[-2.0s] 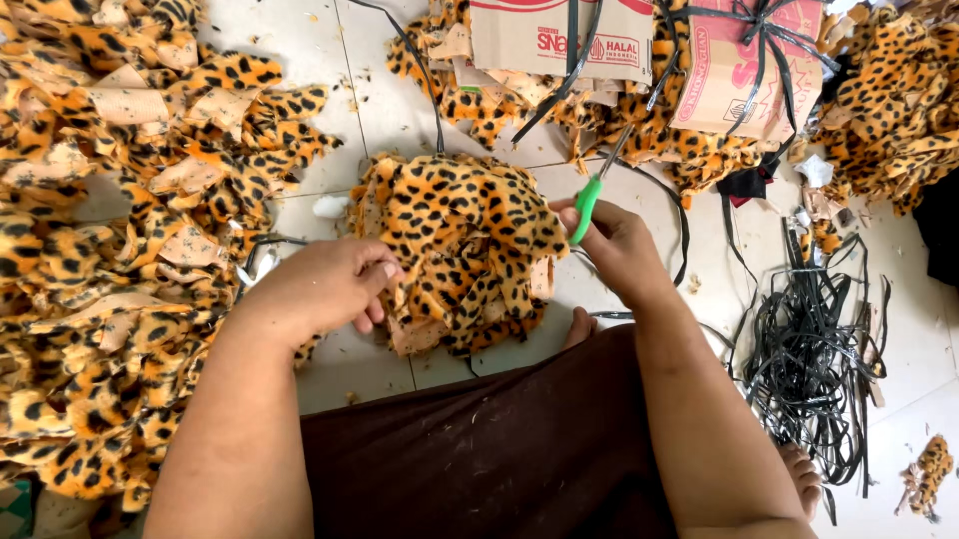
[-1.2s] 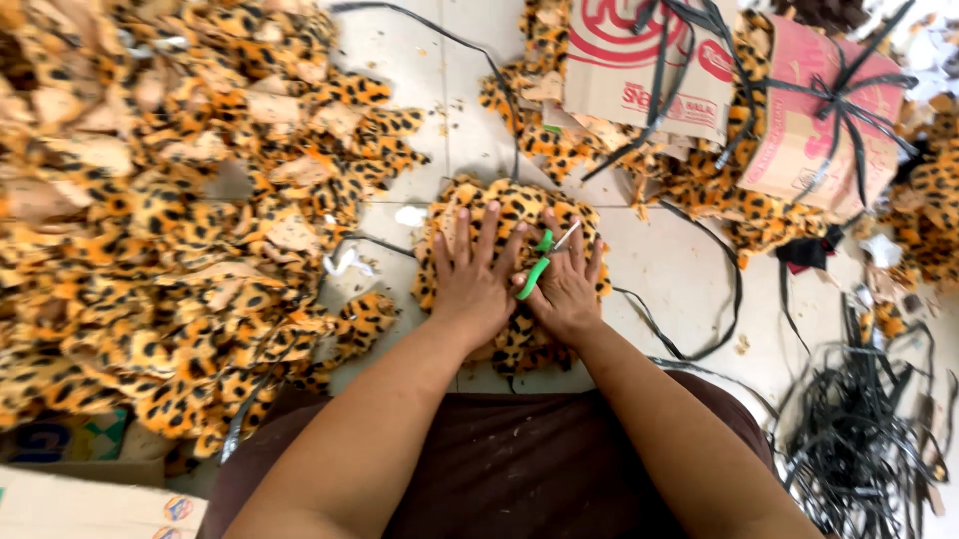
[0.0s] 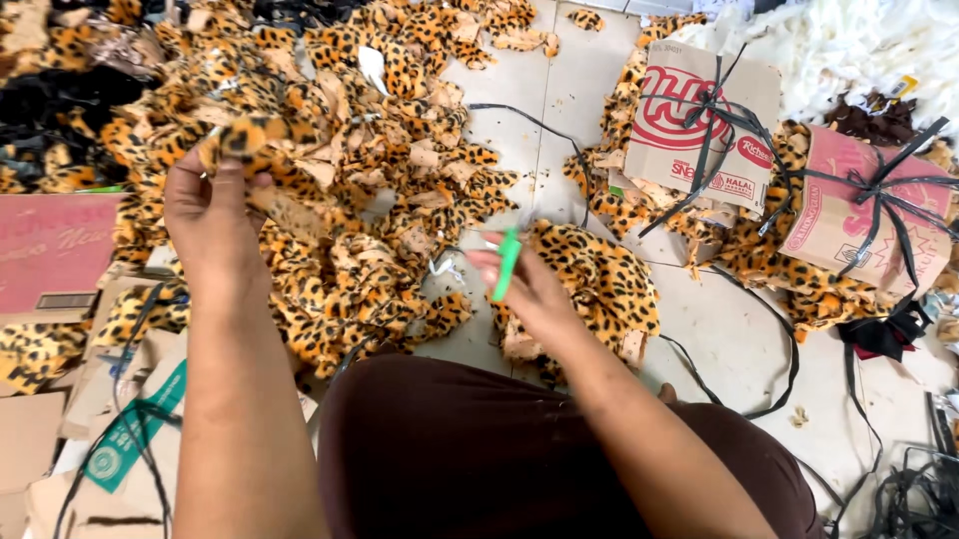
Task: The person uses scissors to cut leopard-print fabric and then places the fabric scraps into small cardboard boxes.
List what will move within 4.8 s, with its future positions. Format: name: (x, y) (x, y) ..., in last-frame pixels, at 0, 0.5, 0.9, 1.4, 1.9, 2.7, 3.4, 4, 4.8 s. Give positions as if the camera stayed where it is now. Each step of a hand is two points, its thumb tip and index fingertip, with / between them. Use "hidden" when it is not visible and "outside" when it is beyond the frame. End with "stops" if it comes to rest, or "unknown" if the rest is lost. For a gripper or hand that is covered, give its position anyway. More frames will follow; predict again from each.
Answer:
green-handled scissors: (511, 244) (354, 151) (392, 138) (418, 209) (414, 318) (406, 310) (403, 309) (406, 303) (488, 260)
wide leopard-print fabric strip: (270, 168) (268, 226) (297, 257) (389, 252) (387, 240) (378, 260) (379, 272) (387, 286) (440, 297)
left hand: (230, 156)/(224, 149) (198, 173)/(199, 160) (274, 294)/(248, 250) (378, 279)/(399, 304) (373, 255)/(405, 261) (368, 276)/(408, 297) (368, 300)/(394, 325) (377, 282)/(420, 322) (434, 287)/(440, 312)
right hand: (482, 272)/(480, 238) (330, 181)/(295, 191) (381, 170)/(317, 173) (396, 252)/(409, 243) (426, 330)/(393, 369) (397, 329)/(401, 360) (395, 326)/(398, 365) (399, 313)/(395, 359) (468, 284)/(453, 293)

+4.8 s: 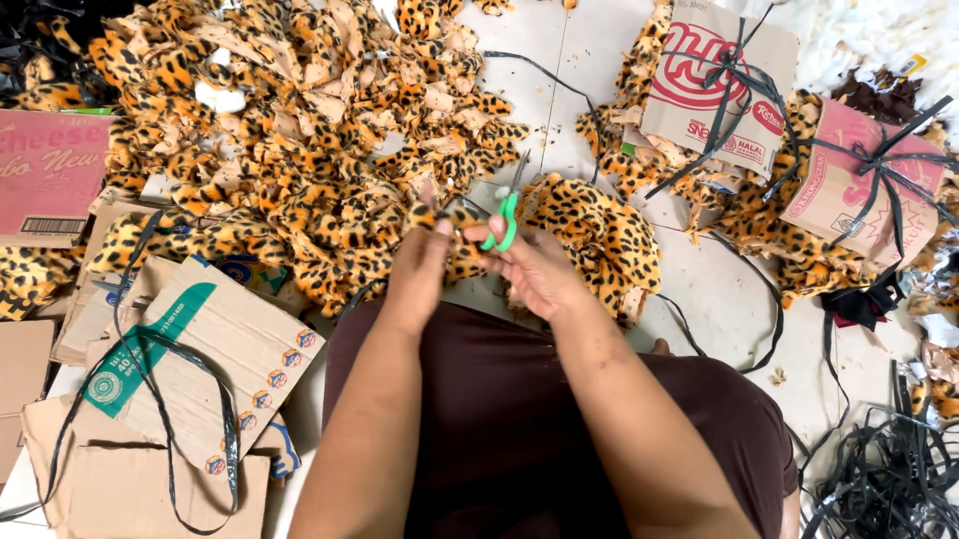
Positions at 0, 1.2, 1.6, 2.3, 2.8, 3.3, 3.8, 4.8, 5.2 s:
green-handled scissors: (511, 198) (767, 249) (778, 252) (717, 245) (706, 274) (681, 265) (651, 251) (699, 244) (735, 247)
wide leopard-print fabric strip: (454, 240) (586, 204) (651, 214) (639, 213) (596, 234) (590, 225) (590, 225) hidden hidden
narrow leopard-print fabric strip: hidden hidden hidden hidden hidden hidden (425, 232) (635, 176) (661, 211)
left hand: (459, 220)/(458, 250) (619, 166)/(624, 156) (680, 201)/(684, 189) (682, 239)/(696, 218) (565, 274)/(576, 258) (564, 304)/(575, 292) (452, 258)/(447, 255) (657, 126)/(645, 128) (648, 170)/(624, 156)
right hand: (492, 219)/(471, 232) (746, 245)/(705, 253) (764, 242)/(719, 248) (696, 273)/(672, 259) (684, 266)/(659, 288) (653, 264)/(639, 288) (628, 274)/(630, 282) (677, 282)/(626, 269) (721, 281)/(663, 273)

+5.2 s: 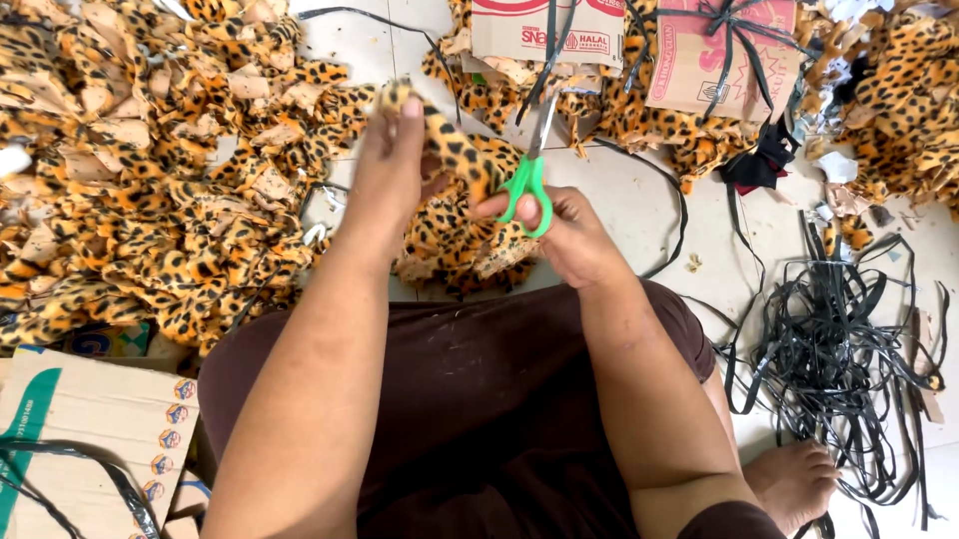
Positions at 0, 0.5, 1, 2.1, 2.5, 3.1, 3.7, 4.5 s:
green-handled scissors: (532, 163) (571, 143) (581, 135) (530, 165) (525, 176) (547, 152) (538, 168) (489, 175)
narrow leopard-print fabric strip: (450, 147) (523, 215) (529, 211) (484, 209) (486, 187) (456, 198) (463, 207) (463, 199)
left hand: (412, 106)/(408, 96) (518, 260)/(507, 249) (523, 238)/(522, 233) (456, 202)/(474, 209) (453, 158)/(485, 168) (397, 181)/(398, 185) (414, 215)/(395, 212) (465, 189)/(456, 156)
right hand: (520, 206)/(482, 211) (550, 168)/(515, 169) (554, 171)/(524, 170) (506, 192)/(488, 197) (505, 209)/(494, 209) (529, 163)/(506, 178) (507, 186)/(514, 195) (459, 193)/(473, 164)

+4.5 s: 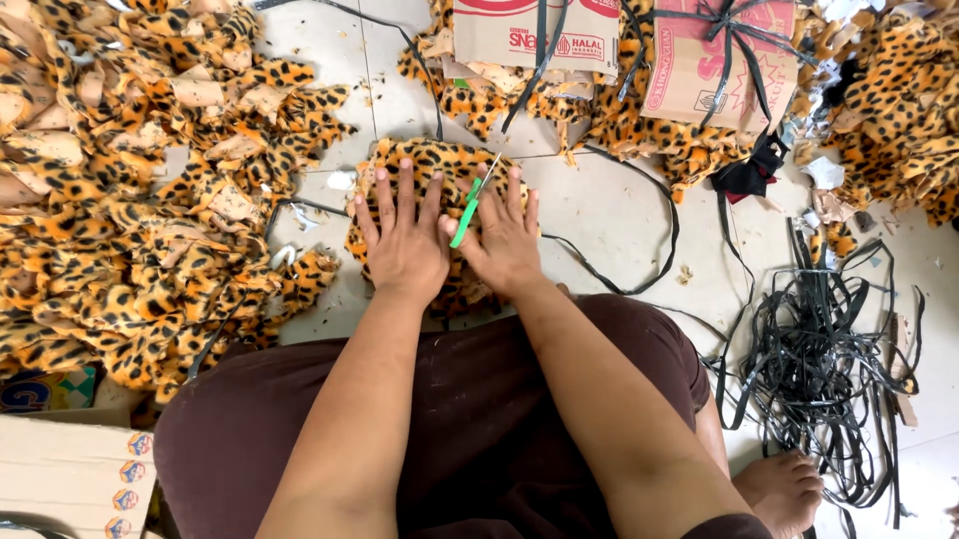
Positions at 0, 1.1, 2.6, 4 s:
green-handled scissors: (475, 198) (316, 209) (431, 206) (273, 48)
small leopard-print fabric scrap: hidden (169, 195) (387, 194) (361, 207)
left hand: (448, 212)/(437, 174) (141, 206)/(159, 182) (333, 209)/(352, 199) (196, 177)/(199, 143)
right hand: (442, 220)/(457, 184) (314, 251)/(320, 196) (458, 233)/(454, 184) (268, 91)/(282, 66)

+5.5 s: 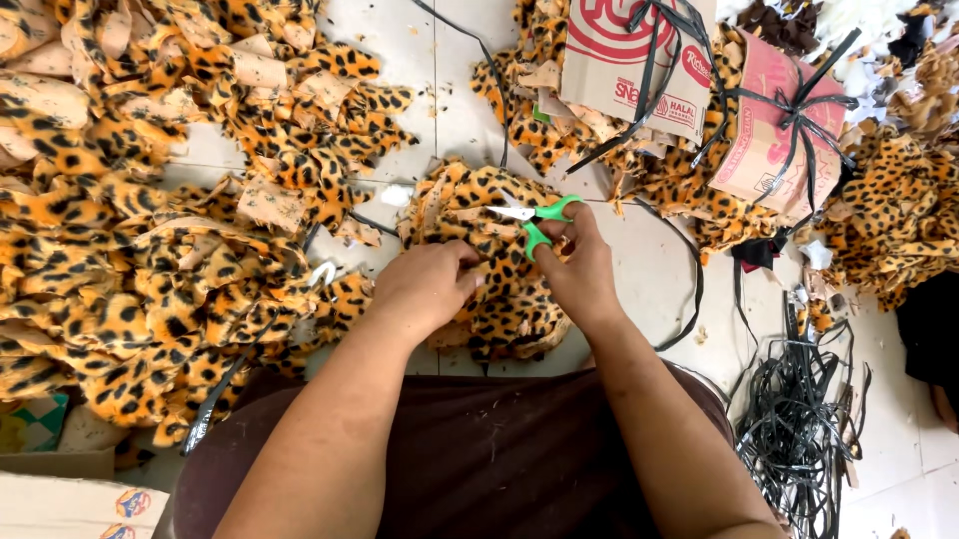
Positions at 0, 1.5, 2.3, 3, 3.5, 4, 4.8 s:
green-handled scissors: (532, 216) (531, 220) (355, 132) (221, 108) outside (394, 12) (739, 218)
crumpled leopard-print fabric scrap: (322, 202) (236, 177) hidden hidden hidden hidden hidden
broad leopard-print fabric patch: hidden hidden (303, 153) (264, 149) (206, 6) (336, 91) (534, 288)
small white scrap: (396, 195) (302, 167) (219, 149) stops
left hand: (475, 273)/(470, 258) (313, 226)/(305, 183) (221, 175)/(231, 144) (212, 170)/(198, 137) (167, 146)/(194, 117) (198, 75)/(244, 43) (523, 279)/(559, 251)
right hand: (537, 252)/(559, 219) (496, 237)/(497, 227) (327, 165)/(341, 160) (210, 128)/(220, 120) outside (404, 39)/(350, 69) (700, 301)/(618, 272)

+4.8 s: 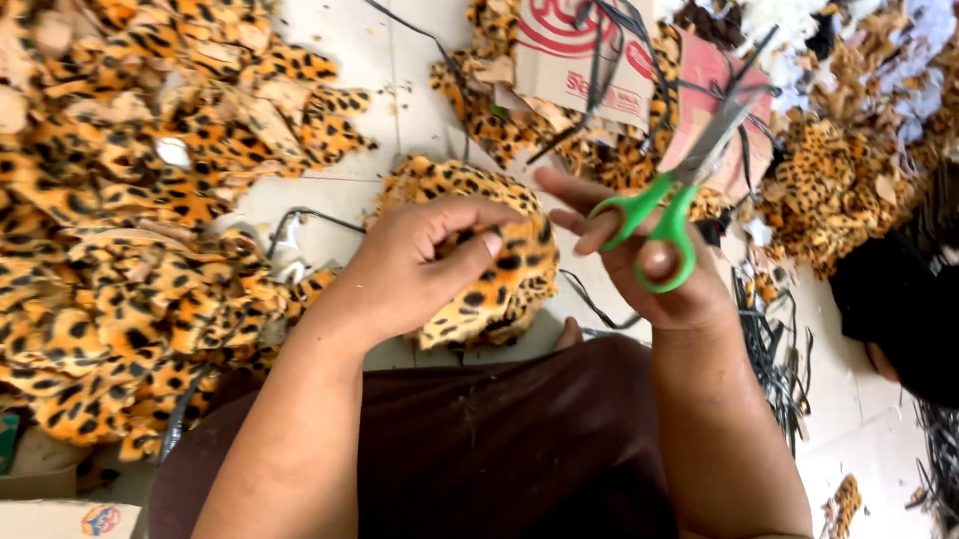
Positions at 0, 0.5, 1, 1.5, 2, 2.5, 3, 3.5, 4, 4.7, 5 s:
green-handled scissors: (677, 181) (638, 254) (576, 264) (556, 265) (493, 226) (617, 212) (566, 281) (605, 275) (586, 269) (488, 248) (514, 240)
broad leopard-print fabric patch: (502, 269) (525, 270) (492, 276) (489, 276) (470, 269) (470, 269) (470, 269) (470, 269) (470, 269) hidden hidden
left hand: (492, 251)/(523, 224) (513, 309)/(498, 280) (468, 289)/(465, 267) (470, 303)/(466, 289) (479, 279)/(466, 219) (499, 271)/(502, 230) (516, 359)/(499, 355) (512, 322)/(498, 319) (511, 322)/(497, 317) (465, 282)/(465, 227) (484, 290)/(467, 234)
right hand: (650, 257)/(578, 240) (614, 298)/(579, 284) (555, 294)/(544, 293) (535, 291)/(535, 288) (468, 241)/(484, 209) (587, 233)/(559, 221) (558, 313)/(550, 324) (593, 302)/(574, 313) (571, 297)/(571, 311) (465, 269)/(486, 224) (483, 258)/(493, 216)

